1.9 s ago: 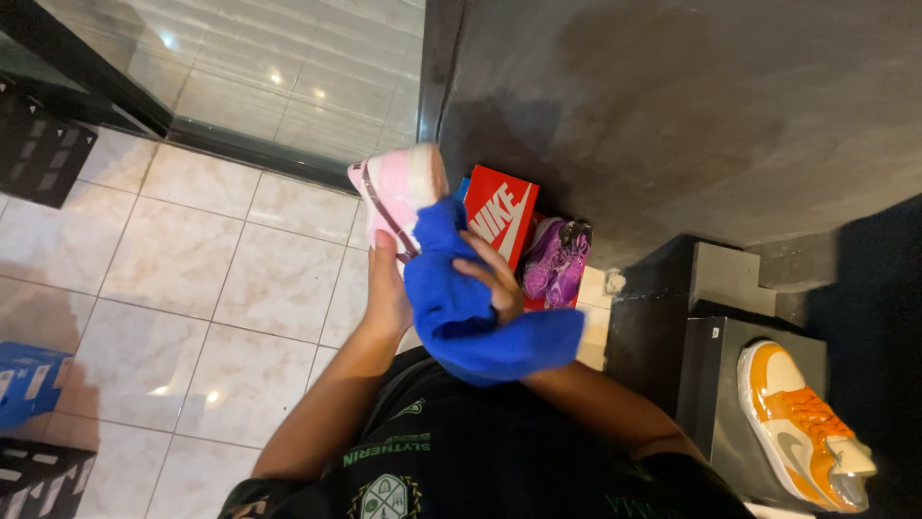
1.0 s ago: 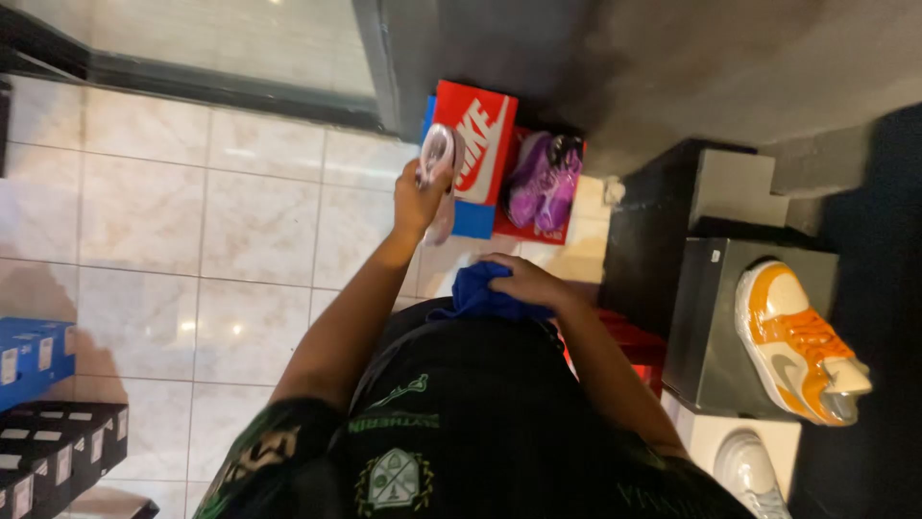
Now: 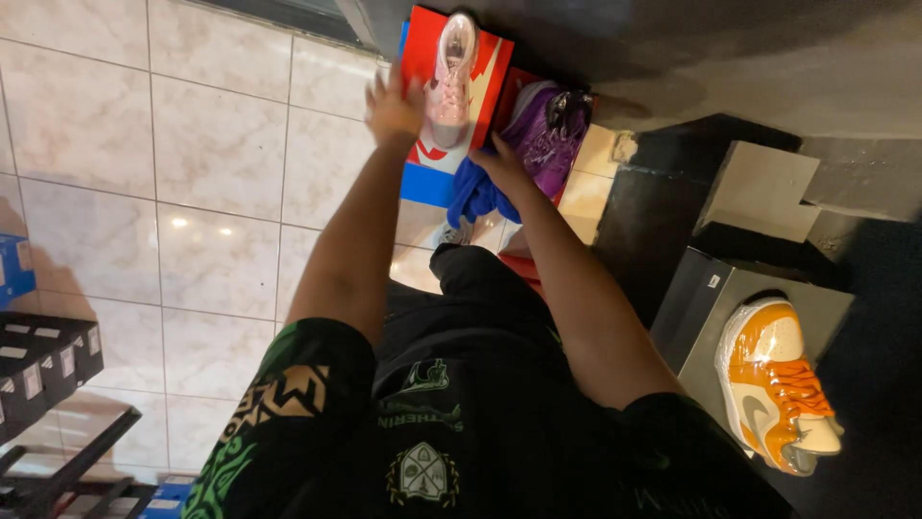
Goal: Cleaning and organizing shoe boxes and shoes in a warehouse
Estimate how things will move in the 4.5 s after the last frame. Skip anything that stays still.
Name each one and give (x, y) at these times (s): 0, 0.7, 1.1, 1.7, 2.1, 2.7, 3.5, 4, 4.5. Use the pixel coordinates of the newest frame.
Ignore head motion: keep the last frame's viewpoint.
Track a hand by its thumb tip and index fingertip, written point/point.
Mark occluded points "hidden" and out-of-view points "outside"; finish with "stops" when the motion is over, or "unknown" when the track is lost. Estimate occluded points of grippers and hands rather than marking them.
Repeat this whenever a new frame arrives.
light pink sneaker: (451, 84) (451, 84) (439, 120) (440, 120) (429, 135) (429, 135) hidden hidden hidden
blue cloth: (478, 193) (476, 215) (477, 221) (486, 225) (430, 248) (82, 400) outside outside outside
red Nike shoe box: (454, 95) (443, 125) (441, 122) (441, 122) (441, 122) (441, 122) hidden hidden hidden
left hand: (416, 80)/(395, 58) (411, 157)/(389, 118) (458, 146)/(423, 107) (449, 151)/(426, 108) (388, 247)/(393, 218) (34, 423)/(36, 389) outside outside outside
right hand: (469, 152)/(472, 130) (465, 180)/(481, 158) (479, 192)/(487, 177) (491, 201)/(494, 188) (436, 219)/(433, 203) (91, 410)/(54, 366) outside outside outside

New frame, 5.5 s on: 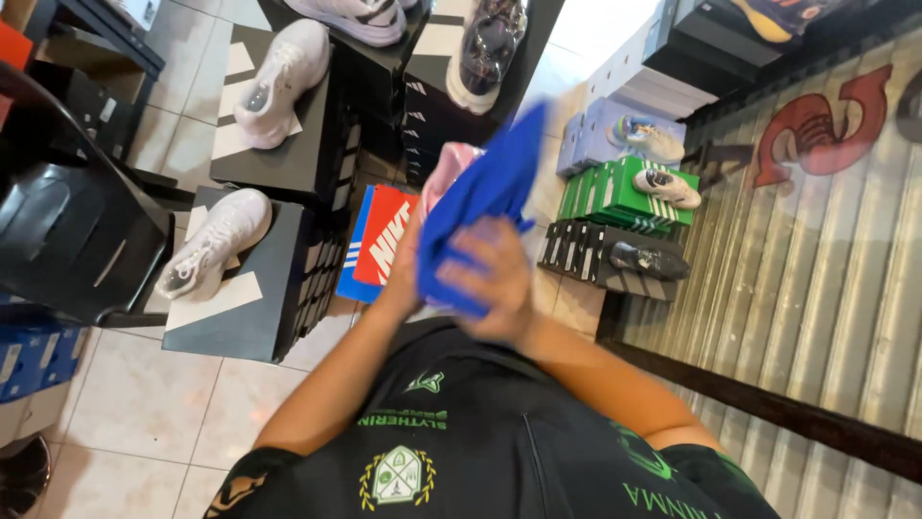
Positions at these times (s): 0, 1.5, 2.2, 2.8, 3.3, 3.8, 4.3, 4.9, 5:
blue cloth: (483, 209) (525, 257) (547, 229) (600, 263) (533, 257) (467, 297) (441, 280) (369, 286) (373, 282)
pink sneaker with bright pink swoosh: (447, 180) (507, 204) (480, 233) (490, 254) (487, 237) (421, 207) (364, 241) (252, 279) (253, 280)
left hand: (451, 231)/(437, 166) (492, 250)/(474, 173) (439, 242)/(455, 180) (472, 255)/(481, 191) (456, 233)/(469, 189) (384, 194)/(416, 182) (378, 261)/(322, 215) (270, 298)/(233, 270) (270, 299)/(232, 271)
right hand: (455, 302)/(447, 268) (484, 323)/(498, 283) (552, 233)/(541, 206) (644, 259)/(619, 227) (500, 304)/(562, 260) (499, 341)/(477, 293) (438, 282)/(435, 249) (379, 289)/(377, 257) (385, 285)/(385, 253)

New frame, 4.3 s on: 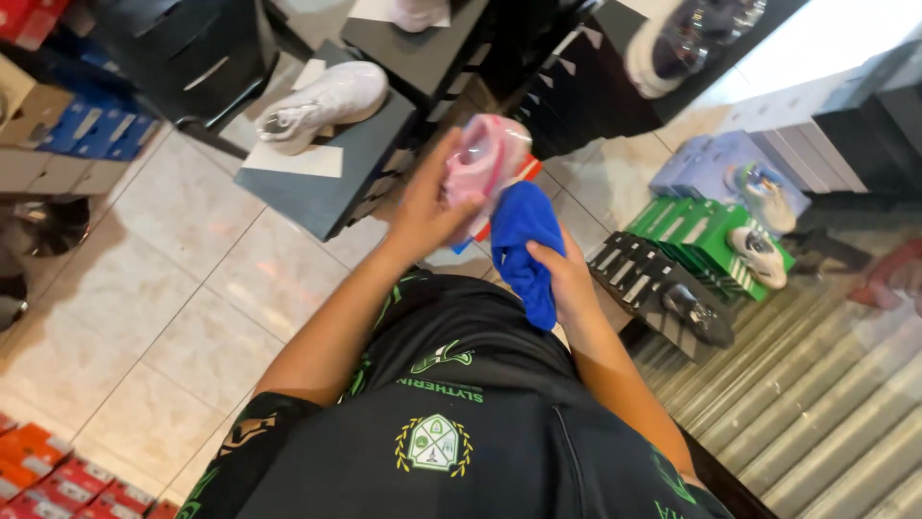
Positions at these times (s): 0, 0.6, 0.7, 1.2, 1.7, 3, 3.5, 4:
blue cloth: (527, 245) (454, 216) (459, 214) (536, 235) (560, 276) (556, 228) (560, 225) (579, 242)
pink sneaker with bright pink swoosh: (480, 173) (338, 153) (339, 153) (325, 160) stops
red Nike shoe box: (511, 180) (511, 180) (511, 180) (497, 171) (484, 176) (511, 227) (498, 271) (490, 247)
left hand: (484, 199)/(454, 128) (348, 178)/(326, 136) (347, 179)/(324, 136) (473, 192)/(462, 153) (475, 189)/(458, 169) (478, 239)/(487, 179) (455, 274)/(471, 215) (461, 251)/(466, 198)
right hand: (525, 246)/(535, 212) (463, 224)/(475, 191) (470, 223)/(483, 191) (536, 255)/(555, 236) (557, 291)/(573, 279) (460, 247)/(477, 210) (528, 221)/(524, 195) (562, 257)/(593, 244)

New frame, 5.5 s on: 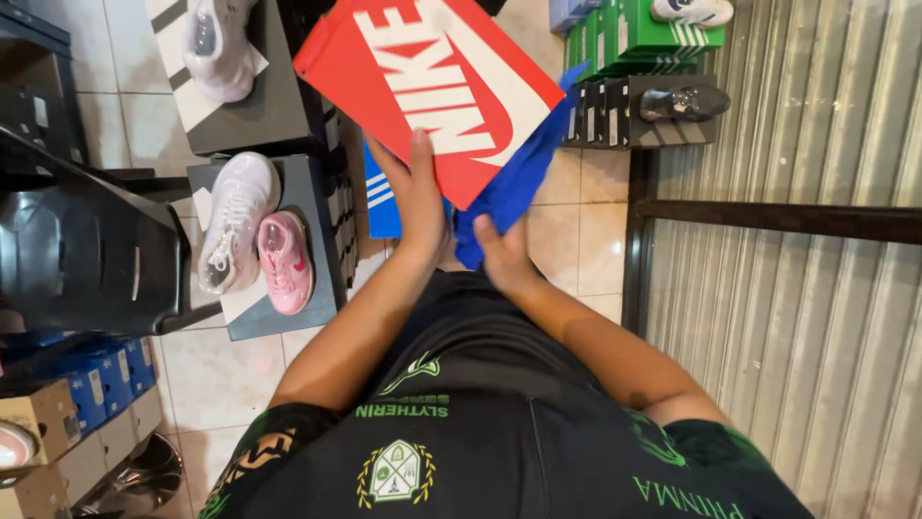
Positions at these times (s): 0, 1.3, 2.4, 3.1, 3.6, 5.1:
blue cloth: (519, 180) (523, 156) (523, 196) (494, 225) (473, 196) (477, 244)
pink sneaker with bright pink swoosh: (285, 261) (285, 261) (285, 261) (283, 242) (257, 277) (285, 244)
red Nike shoe box: (429, 87) (439, 115) (457, 140) (434, 175) (420, 233) (447, 165)
left hand: (425, 126)/(357, 114) (367, 161)/(345, 154) (346, 242)/(309, 231) (308, 265)/(264, 243) (363, 244)/(313, 203) (318, 259)/(261, 250)
right hand: (485, 216)/(498, 181) (500, 163)/(498, 152) (504, 158)/(496, 138) (477, 204)/(473, 178) (454, 212)/(441, 177) (506, 188)/(486, 170)

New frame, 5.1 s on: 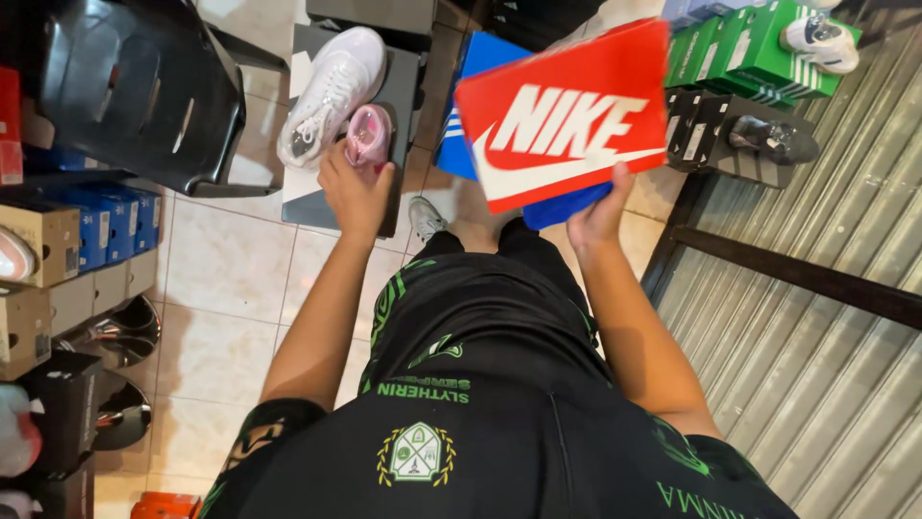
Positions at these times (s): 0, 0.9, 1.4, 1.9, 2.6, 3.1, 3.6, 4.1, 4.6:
blue cloth: (566, 208) (464, 199) (473, 183) (531, 196) (579, 174) (507, 118) (551, 42) (561, 115) (549, 244)
pink sneaker with bright pink swoosh: (366, 146) (371, 183) (373, 172) (370, 191) stops
red Nike shoe box: (565, 118) (408, 173) (382, 165) stops
blue Adidas shoe box: (473, 101) (473, 101) (473, 101) (473, 101) (502, 120) (516, 95) (509, 109) (507, 111) (514, 105)
left hand: (393, 173)/(345, 143) (385, 217)/(338, 171) (388, 203)/(344, 161) (455, 234)/(439, 204) (471, 139)/(448, 137) (462, 150)/(453, 127) (473, 125)/(461, 126) (466, 129)/(453, 129) (525, 188)/(505, 151)
right hand: (625, 158)/(603, 136) (439, 160)/(448, 151) (468, 152)/(485, 158) (541, 179)/(551, 174) (591, 175)/(582, 166) (513, 166)/(500, 159) (498, 66)/(503, 54) (553, 117)/(546, 113) (549, 224)/(546, 231)

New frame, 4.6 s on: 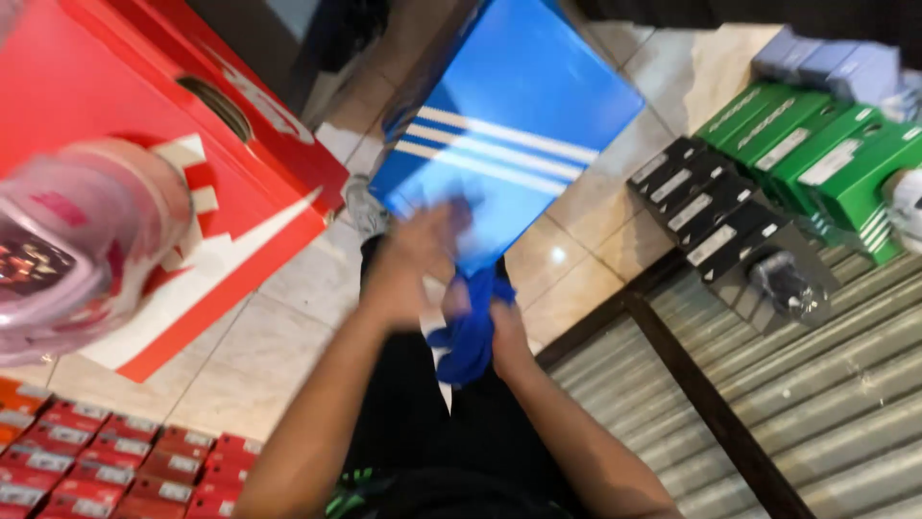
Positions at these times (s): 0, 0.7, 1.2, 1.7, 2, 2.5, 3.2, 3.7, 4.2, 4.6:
blue cloth: (473, 326) (425, 232) (405, 173) (458, 159) (500, 149) (647, 260) (504, 178) (477, 79) (461, 80) (582, 322)
blue Adidas shoe box: (504, 137) (483, 118) (494, 127) (502, 130) (504, 122) (504, 134) (515, 144) (485, 147) (485, 146) (522, 140)
left hand: (462, 276)/(455, 208) (363, 239)/(365, 236) (387, 123)/(391, 115) unknown
right hand: (485, 302)/(478, 303) (493, 136)/(531, 82) (507, 128)/(542, 68) (508, 129)/(540, 79) (555, 232)/(629, 158) (679, 246)/(651, 218) (503, 203)/(550, 187) (448, 111)/(494, 75) (463, 98)/(476, 66) (427, 282)/(405, 275)

